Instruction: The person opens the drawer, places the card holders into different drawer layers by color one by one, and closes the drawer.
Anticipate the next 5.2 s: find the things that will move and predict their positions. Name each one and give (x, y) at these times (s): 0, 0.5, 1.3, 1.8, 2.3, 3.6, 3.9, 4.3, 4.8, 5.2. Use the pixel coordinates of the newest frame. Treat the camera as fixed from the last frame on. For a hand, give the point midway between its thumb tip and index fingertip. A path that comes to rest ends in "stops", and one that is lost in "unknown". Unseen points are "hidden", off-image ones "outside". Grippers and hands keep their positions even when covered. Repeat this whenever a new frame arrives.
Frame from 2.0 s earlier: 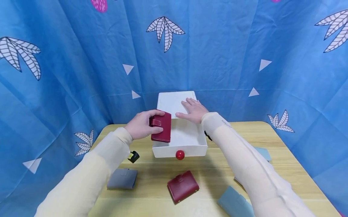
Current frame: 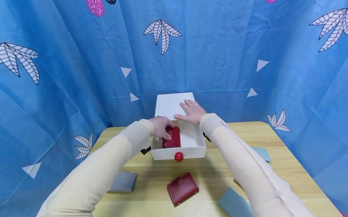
red leather card holder: (172, 137) (173, 138) (181, 138) (192, 138) (194, 138) (191, 138) stops
left hand: (171, 134) (173, 135) (180, 137) (190, 142) (189, 144) (167, 101) (164, 102) (165, 104) (168, 106) (170, 105)

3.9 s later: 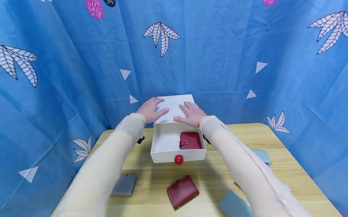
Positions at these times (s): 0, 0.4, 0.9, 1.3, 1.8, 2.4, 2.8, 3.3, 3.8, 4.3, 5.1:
left hand: (164, 104) (165, 106) (168, 108) (170, 107) stops

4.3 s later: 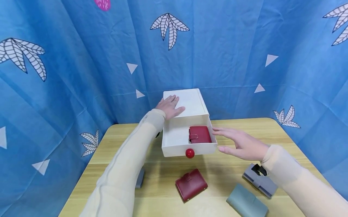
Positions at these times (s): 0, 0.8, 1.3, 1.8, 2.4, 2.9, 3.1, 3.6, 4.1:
red leather card holder: (191, 184) (191, 184) (191, 184) (191, 184) (191, 186) (191, 185) (193, 183) (203, 173) (217, 159)
right hand: (214, 141) (217, 161) (210, 172) (192, 183) (186, 188) (187, 187) (190, 185) (200, 175) (212, 159)

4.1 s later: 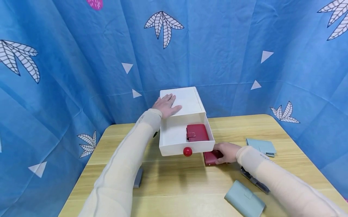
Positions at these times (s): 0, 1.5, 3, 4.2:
red leather card holder: (214, 157) (224, 148) (224, 150) (224, 153)
right hand: (210, 157) (221, 146) (220, 145) (219, 151)

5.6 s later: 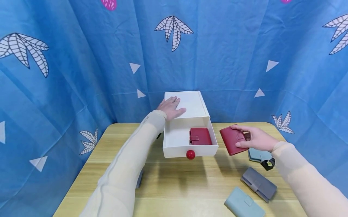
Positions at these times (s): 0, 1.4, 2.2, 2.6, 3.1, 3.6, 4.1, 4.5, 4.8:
red leather card holder: (234, 140) (220, 125) (195, 125) (191, 129) (187, 133) (183, 135) (180, 136) (177, 136) (176, 136)
right hand: (232, 136) (218, 122) (195, 120) (189, 125) (184, 129) (180, 132) (176, 133) (172, 135) (172, 136)

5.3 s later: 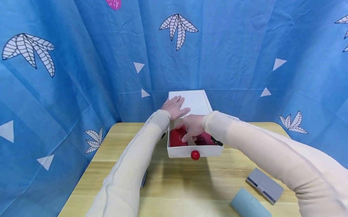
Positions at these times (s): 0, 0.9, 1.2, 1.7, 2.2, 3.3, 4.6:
right hand: (176, 137) (179, 139) (179, 139) (180, 135) (186, 139) (196, 169) (194, 164)

